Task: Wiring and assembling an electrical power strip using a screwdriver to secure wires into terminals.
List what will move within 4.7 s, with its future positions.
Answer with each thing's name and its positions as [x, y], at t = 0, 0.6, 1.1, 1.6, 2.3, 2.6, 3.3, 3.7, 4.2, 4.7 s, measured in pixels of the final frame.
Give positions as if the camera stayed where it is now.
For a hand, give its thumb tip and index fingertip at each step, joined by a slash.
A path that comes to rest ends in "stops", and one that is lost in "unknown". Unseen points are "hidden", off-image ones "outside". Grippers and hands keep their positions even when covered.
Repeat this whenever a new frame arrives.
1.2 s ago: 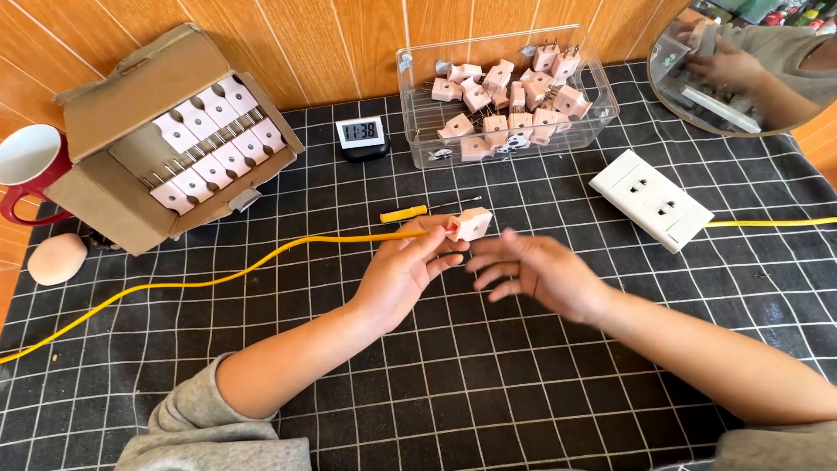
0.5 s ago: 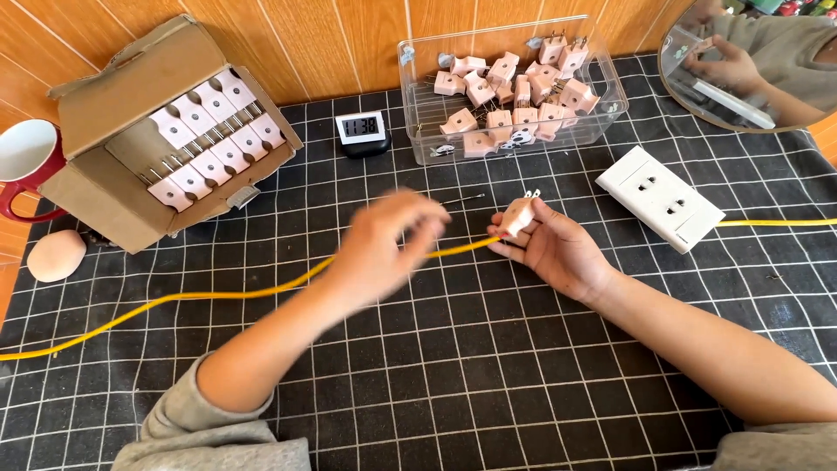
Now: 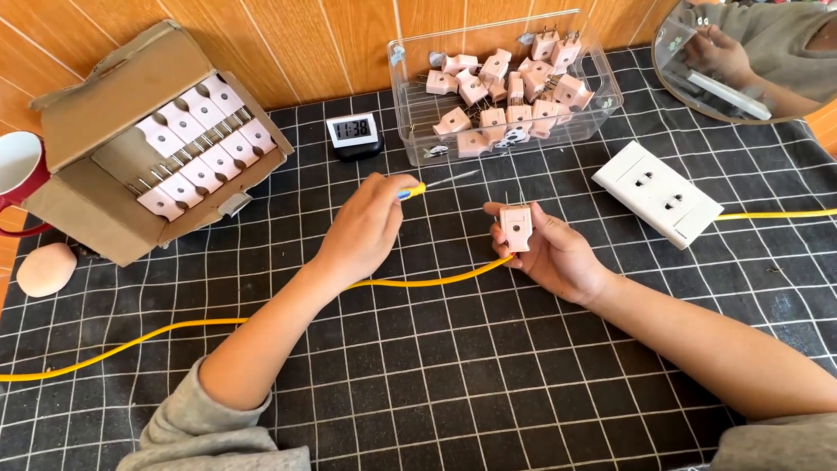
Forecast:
yellow-handled screwdriver: [418, 190] [449, 242] [445, 241] [438, 231] [438, 234] [437, 232] [437, 228] stops
left hand: [394, 207]/[416, 187] [435, 250]/[455, 242] [440, 250]/[451, 235] [435, 232]/[446, 212] [432, 230]/[441, 220] [429, 222]/[440, 218] [432, 227]/[441, 219] [430, 229]/[441, 221] [441, 239]/[448, 217] [437, 232]/[447, 217]
right hand: [534, 203]/[491, 208] [533, 199]/[494, 212] [523, 212]/[501, 205] [521, 210]/[505, 197] [514, 212]/[500, 201] [512, 211]/[500, 202] [512, 211]/[499, 202] [514, 210]/[501, 202] stops

